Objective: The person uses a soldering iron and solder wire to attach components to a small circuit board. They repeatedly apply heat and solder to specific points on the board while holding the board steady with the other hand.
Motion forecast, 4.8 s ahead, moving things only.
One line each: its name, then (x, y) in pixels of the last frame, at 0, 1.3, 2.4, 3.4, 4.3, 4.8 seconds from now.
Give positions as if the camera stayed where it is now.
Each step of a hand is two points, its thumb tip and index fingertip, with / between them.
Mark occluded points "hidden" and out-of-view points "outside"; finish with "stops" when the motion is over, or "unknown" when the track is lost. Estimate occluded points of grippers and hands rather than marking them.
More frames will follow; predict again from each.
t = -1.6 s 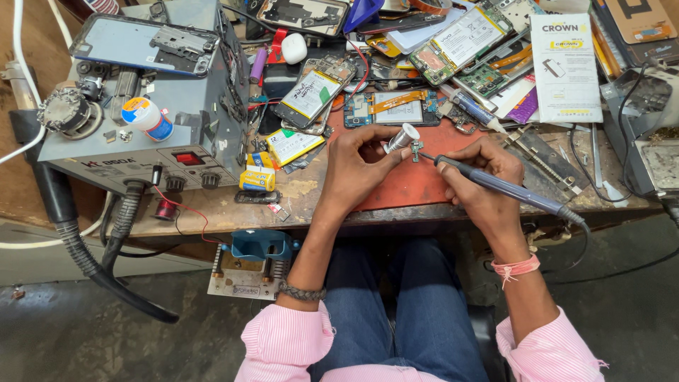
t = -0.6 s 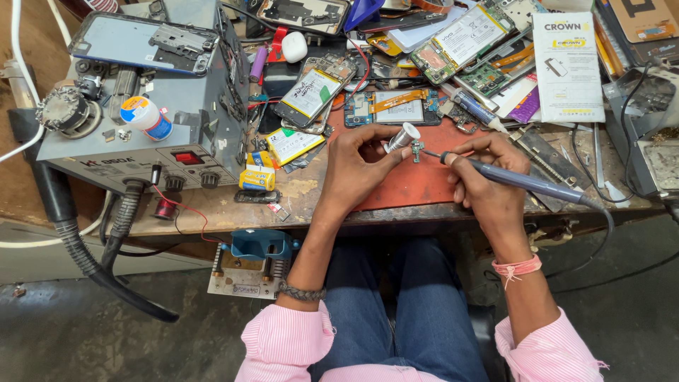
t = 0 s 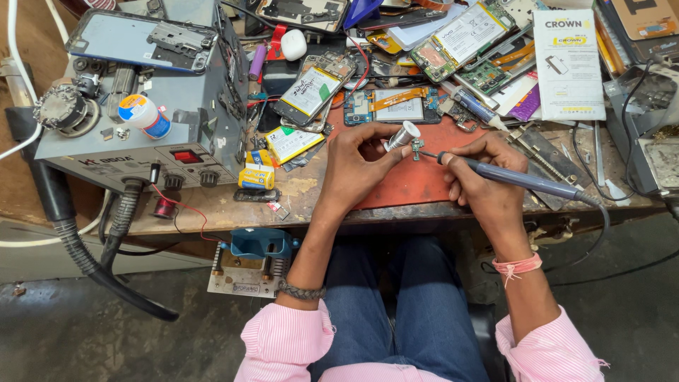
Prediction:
blue-grey soldering iron: (507, 176) (509, 177) hidden hidden hidden outside
solder wire spool: (401, 137) (402, 132) (394, 120) stops
grey metal soldering iron stand: (649, 103) (649, 103) (649, 103) (649, 103) (649, 103) (612, 110)
left hand: (407, 150)/(402, 132) (406, 141)/(394, 136) (400, 130)/(389, 121) (398, 130)/(387, 126) (402, 129)/(390, 124) (402, 136)/(386, 123)
right hand: (446, 154)/(455, 160) (447, 154)/(457, 160) outside (666, 149)/(659, 150) (676, 146)/outside (674, 169)/(664, 172)

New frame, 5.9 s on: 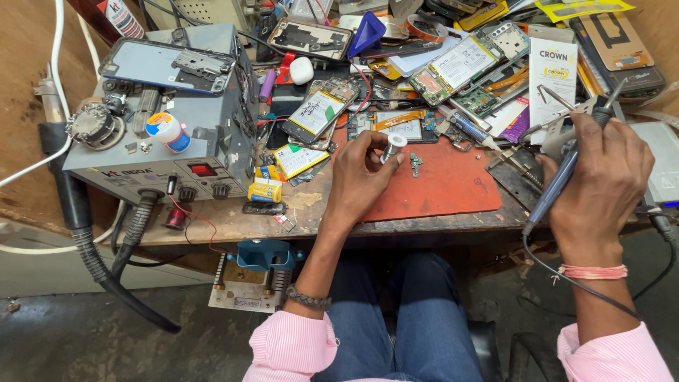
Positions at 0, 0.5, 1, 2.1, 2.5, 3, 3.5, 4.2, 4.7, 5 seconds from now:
blue-grey soldering iron: (568, 168) (599, 177) hidden hidden (531, 198) (513, 200) (515, 199) (512, 202) stops
grey metal soldering iron stand: (573, 133) (591, 131) (650, 125) (636, 130) (626, 134) stops
left hand: (402, 156)/(388, 145) (403, 155)/(389, 144) (403, 156)/(389, 145) (401, 157)/(389, 145) (392, 151)/(382, 135) (383, 155)/(374, 134) (421, 172)/(401, 164) (403, 177)/(400, 168) (405, 178)/(401, 174) (407, 177)/(401, 175)
right hand: (543, 165)/(577, 129) (577, 162)/(617, 133) (634, 142)/(643, 134) unknown

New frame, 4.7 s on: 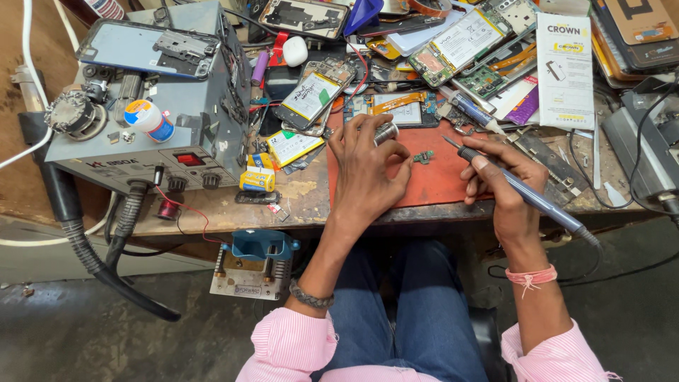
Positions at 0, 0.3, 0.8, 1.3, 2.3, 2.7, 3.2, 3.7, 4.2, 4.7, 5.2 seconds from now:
blue-grey soldering iron: (518, 187) (518, 187) (517, 187) (519, 188) (519, 188) (520, 188) (519, 188) (519, 187) (503, 179) (478, 177) (516, 183)
solder wire spool: (385, 133) (385, 133) (382, 133) (384, 133) (389, 131) (389, 129) (387, 132) (382, 135) (404, 134) (407, 134) (372, 121)
left hand: (406, 164)/(401, 160) (407, 163)/(402, 161) (395, 158)/(398, 149) (410, 169)/(402, 160) (426, 173)/(424, 149) (397, 159)/(413, 140) (413, 168)/(417, 133) (383, 145)/(371, 126) (402, 145)/(397, 123) (411, 150)/(401, 125) (388, 129)/(370, 125)
right hand: (478, 159)/(468, 142) (477, 159)/(467, 142) (478, 159)/(467, 141) (479, 158)/(480, 147) (481, 154)/(478, 148) (483, 153)/(480, 148) (481, 153)/(479, 148) (479, 154)/(478, 146) (456, 155)/(460, 138) (424, 150)/(431, 124) (473, 156)/(462, 143)

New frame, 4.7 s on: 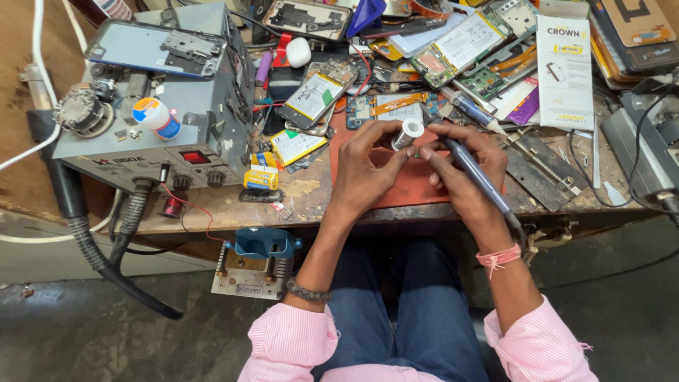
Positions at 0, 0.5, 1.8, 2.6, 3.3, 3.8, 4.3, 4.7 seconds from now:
blue-grey soldering iron: (476, 176) (513, 182) (492, 195) stops
solder wire spool: (407, 134) (373, 121) (388, 136) (390, 136) (393, 143) stops
left hand: (411, 149)/(401, 125) (389, 128)/(371, 124) (399, 145)/(382, 137) (402, 146)/(385, 138) (404, 154)/(385, 144) stops
right hand: (424, 149)/(431, 124) (472, 155)/(461, 143) (439, 172)/(449, 170) stops

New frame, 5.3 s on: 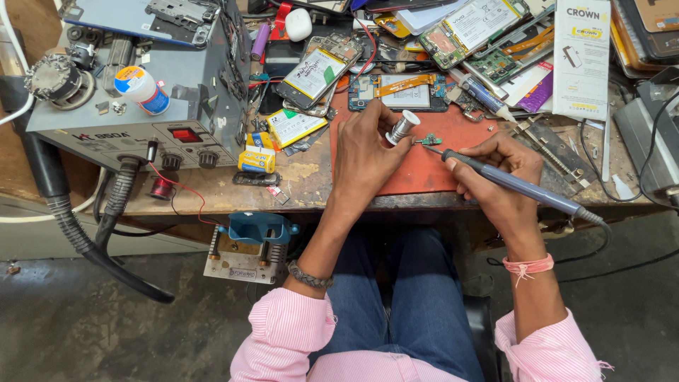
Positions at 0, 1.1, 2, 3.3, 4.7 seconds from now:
blue-grey soldering iron: (509, 181) (509, 183) (509, 184) (522, 166) (521, 164)
right hand: (452, 160)/(463, 157) (452, 160)/(463, 158) (451, 161)/(462, 160) (468, 144)/(469, 159) (463, 144)/(465, 157)

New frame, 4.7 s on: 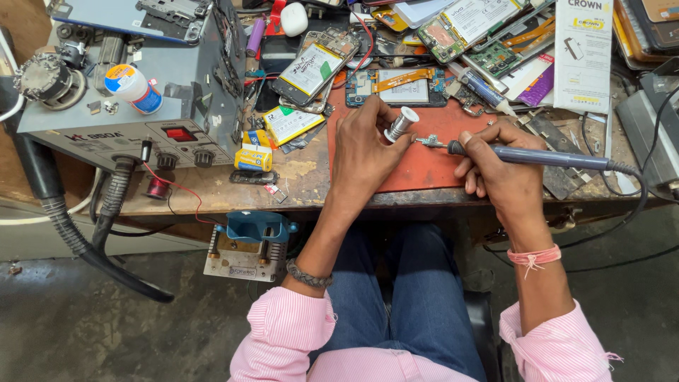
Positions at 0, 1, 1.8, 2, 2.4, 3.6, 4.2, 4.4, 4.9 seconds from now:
blue-grey soldering iron: (525, 156) (518, 165) (523, 164) (519, 164) (518, 164) (522, 161) (510, 168) (510, 169) (505, 174)
right hand: (465, 136)/(467, 149) (458, 140)/(461, 149) (467, 135)/(469, 147) (462, 138)/(464, 148) (459, 138)/(461, 148) (464, 136)/(466, 148) (456, 137)/(463, 126) (455, 140)/(462, 130) (448, 148)/(450, 141)

